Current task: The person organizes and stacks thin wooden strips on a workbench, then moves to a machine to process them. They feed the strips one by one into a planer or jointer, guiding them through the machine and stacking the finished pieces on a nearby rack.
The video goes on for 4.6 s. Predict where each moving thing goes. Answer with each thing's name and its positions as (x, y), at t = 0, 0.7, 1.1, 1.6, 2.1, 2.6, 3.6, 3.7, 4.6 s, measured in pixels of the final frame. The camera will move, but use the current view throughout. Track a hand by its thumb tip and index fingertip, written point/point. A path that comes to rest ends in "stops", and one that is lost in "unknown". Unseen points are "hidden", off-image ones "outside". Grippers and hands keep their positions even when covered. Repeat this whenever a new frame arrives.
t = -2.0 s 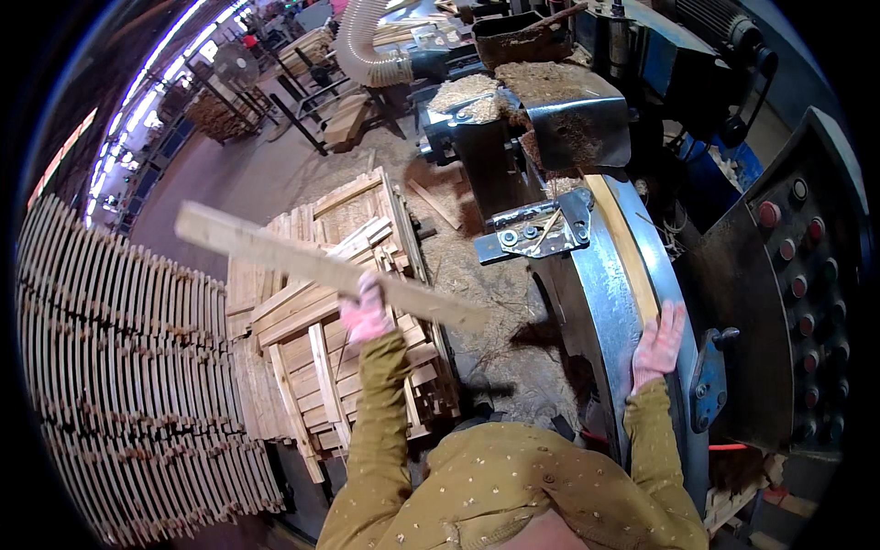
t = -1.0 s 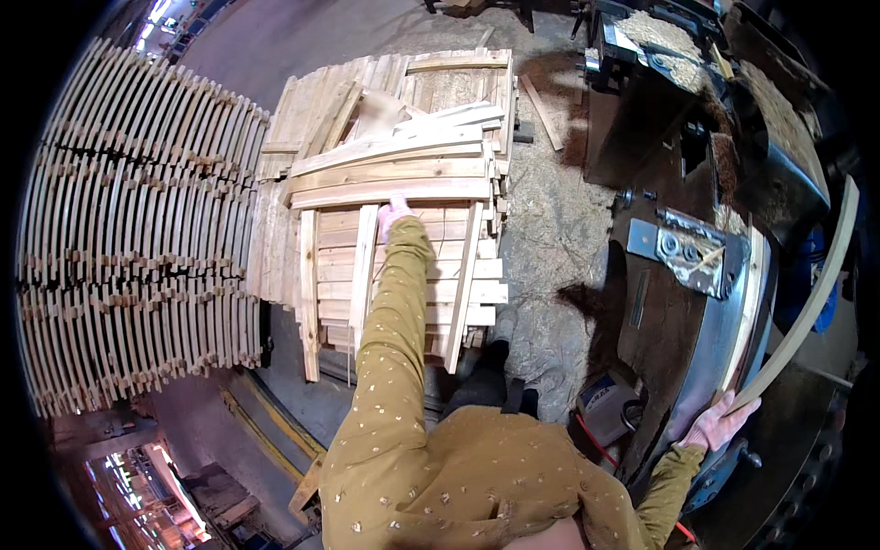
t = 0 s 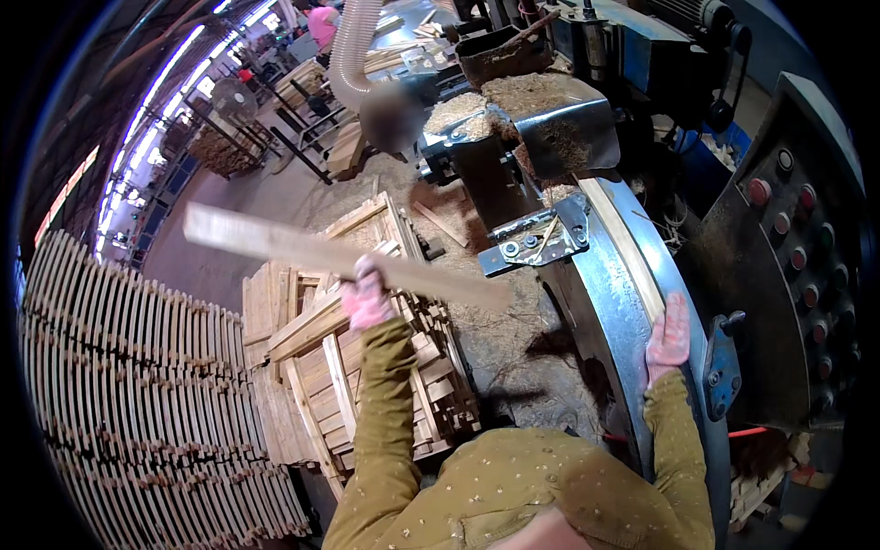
wooden strip: (627, 250) (585, 190) hidden hidden hidden hidden hidden hidden hidden
wooden strip: (344, 258) (668, 336) (629, 164) (659, 357) (633, 241) (595, 197) hidden hidden hidden
wooden strip: (327, 324) (327, 324) (342, 316) (349, 342) (372, 198) (661, 375) (655, 339) (654, 327) (597, 201)
wooden strip: (326, 300) (326, 300) (326, 300) (326, 300) (326, 300) (330, 310) (338, 331) (340, 330) (654, 362)
left hand: (350, 258)/(353, 253) (543, 316)/(544, 310) (344, 309)/(360, 315) (343, 332)/(358, 338) (442, 211)/(433, 208) (584, 352)/(586, 339) (351, 307)/(351, 313) (350, 312)/(351, 318) (606, 366)/(605, 352)
right hand: (664, 316)/(673, 293) (673, 449)/(700, 433) (663, 290)/(683, 266) (666, 477)/(689, 458) (659, 295)/(669, 273) (668, 475)/(691, 462) (666, 458)/(692, 437) (669, 447)/(695, 426) (669, 467)/(692, 451)

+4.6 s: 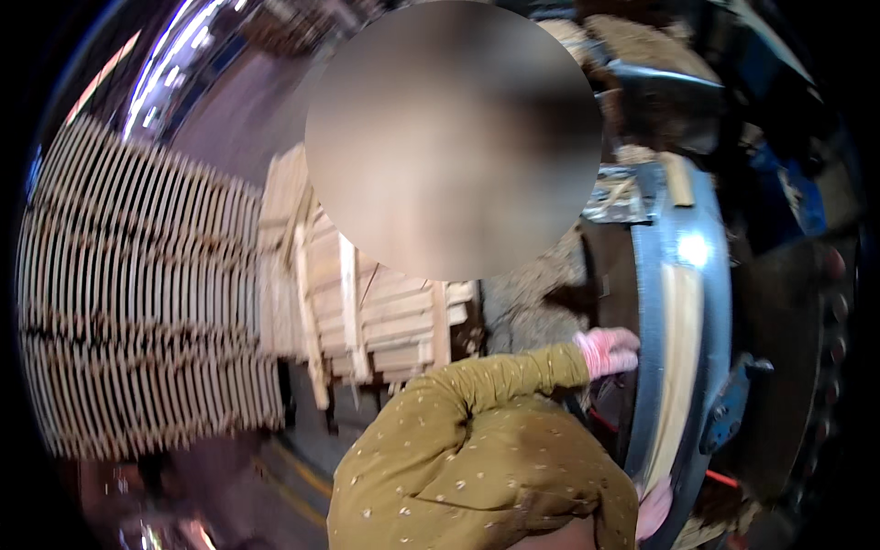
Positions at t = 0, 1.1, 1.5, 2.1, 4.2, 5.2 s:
wooden strip: (675, 371) (683, 340) (690, 231) (687, 173) hidden hidden
wooden strip: (351, 309) (435, 220) (417, 196) (708, 398) hidden hidden
wooden strip: (440, 323) (446, 234) (416, 212) (587, 201) (699, 306) hidden
wooden strip: (308, 316) (308, 316) (308, 316) (308, 316) (308, 316) (534, 210)
left hand: (629, 354)/(631, 338) (455, 280)/(430, 278) (450, 233)/(437, 220) (621, 252)/(610, 238) (422, 292)/(407, 284) (578, 279)/(612, 267)
right hand: (645, 479)/(671, 473) (654, 457)/(678, 448) (697, 305)/(713, 288) (648, 483)/(663, 473) (670, 432)/(691, 418) (599, 380)/(626, 341)

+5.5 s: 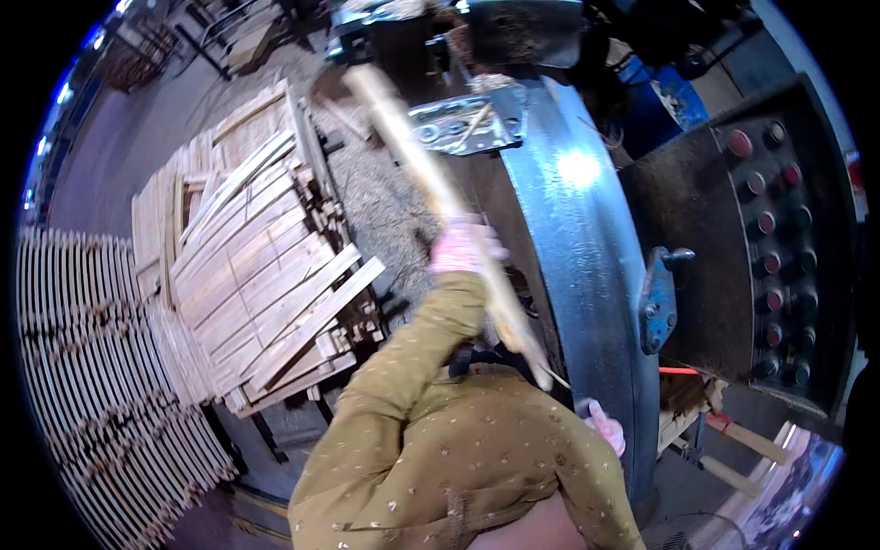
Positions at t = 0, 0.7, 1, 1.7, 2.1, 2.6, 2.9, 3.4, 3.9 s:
wooden strip: (447, 213) (610, 332) (622, 154) (566, 242) (561, 152) (552, 111) (552, 111) hidden hidden
wooden strip: (319, 322) (319, 322) (319, 322) (313, 339) (305, 369) (315, 140) (374, 213) (267, 101) (599, 285)
wooden strip: hidden hidden hidden hidden (306, 377) (454, 194) (603, 278) (573, 145) (534, 91)
left hand: (454, 216)/(473, 222) (595, 315)/(589, 320) (555, 243)/(553, 218) (307, 358)/(299, 356) (261, 374)/(261, 374) (331, 148)/(352, 143) (373, 194)/(379, 198) (337, 180)/(381, 153) (389, 244)/(375, 239)
right hand: (590, 420)/(595, 401) (597, 440)/(625, 426) (611, 290)/(642, 274) (610, 367)/(628, 349) (609, 235)/(616, 216) (549, 347)/(567, 311) (601, 393)/(618, 377) (567, 231)/(573, 207) (594, 394)/(604, 377)

